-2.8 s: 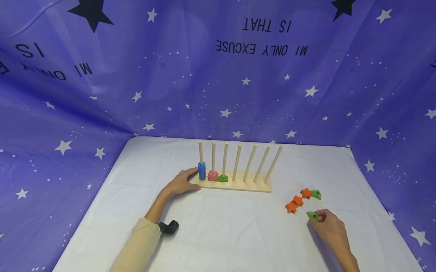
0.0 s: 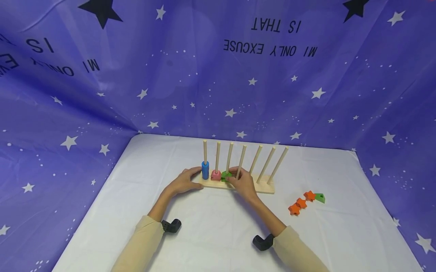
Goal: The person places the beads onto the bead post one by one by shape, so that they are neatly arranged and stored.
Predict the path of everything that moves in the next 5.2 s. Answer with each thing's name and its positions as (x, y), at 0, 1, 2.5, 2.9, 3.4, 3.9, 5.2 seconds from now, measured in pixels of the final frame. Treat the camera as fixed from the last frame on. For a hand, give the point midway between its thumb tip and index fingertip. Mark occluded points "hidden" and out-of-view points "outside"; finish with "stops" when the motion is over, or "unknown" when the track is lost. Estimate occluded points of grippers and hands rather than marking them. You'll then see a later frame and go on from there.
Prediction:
green triangular bead: (321, 197) (318, 196) (257, 148) (233, 141) (230, 148) (227, 169) (227, 171)
right hand: (226, 175) (321, 192) (258, 148) (233, 140) (230, 147) (226, 169) (315, 193)

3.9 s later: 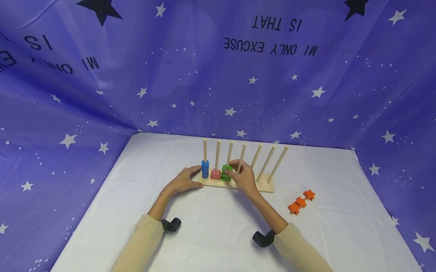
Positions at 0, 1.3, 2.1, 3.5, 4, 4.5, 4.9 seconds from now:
orange star bead: (309, 195) (309, 195) (310, 190) (250, 139) (245, 145) (239, 170) (237, 175)
right hand: (226, 168) (314, 192) (308, 188) (248, 139) (245, 145) (238, 171) (237, 177)

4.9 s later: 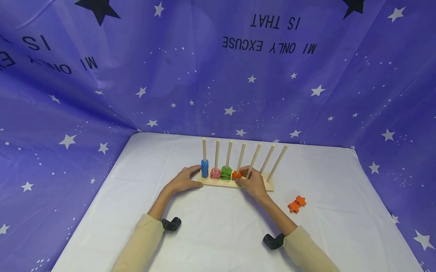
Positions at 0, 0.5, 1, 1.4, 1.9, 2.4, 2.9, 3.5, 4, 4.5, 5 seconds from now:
orange star bead: (300, 201) (300, 201) (300, 201) (300, 200) (295, 197) (287, 180) (270, 154) (247, 139) (247, 138) (244, 142) (240, 163)
right hand: (237, 176) (245, 178) (297, 189) (302, 200) (294, 198) (286, 180) (268, 155) (245, 140) (244, 139) (242, 142) (238, 164)

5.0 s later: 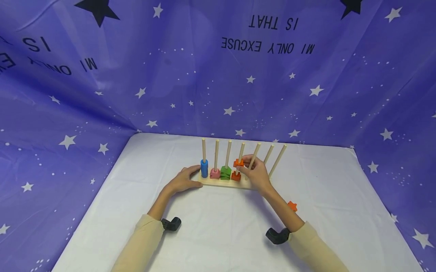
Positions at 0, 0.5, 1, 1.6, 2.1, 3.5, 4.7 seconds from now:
orange star bead: (239, 163) (237, 172) stops
orange star bead: (292, 206) (292, 206) (292, 206) (291, 205) (286, 199) (255, 142) (250, 141)
right hand: (237, 164) (241, 173) (284, 192) (289, 206) (284, 201) (251, 144) (245, 142)

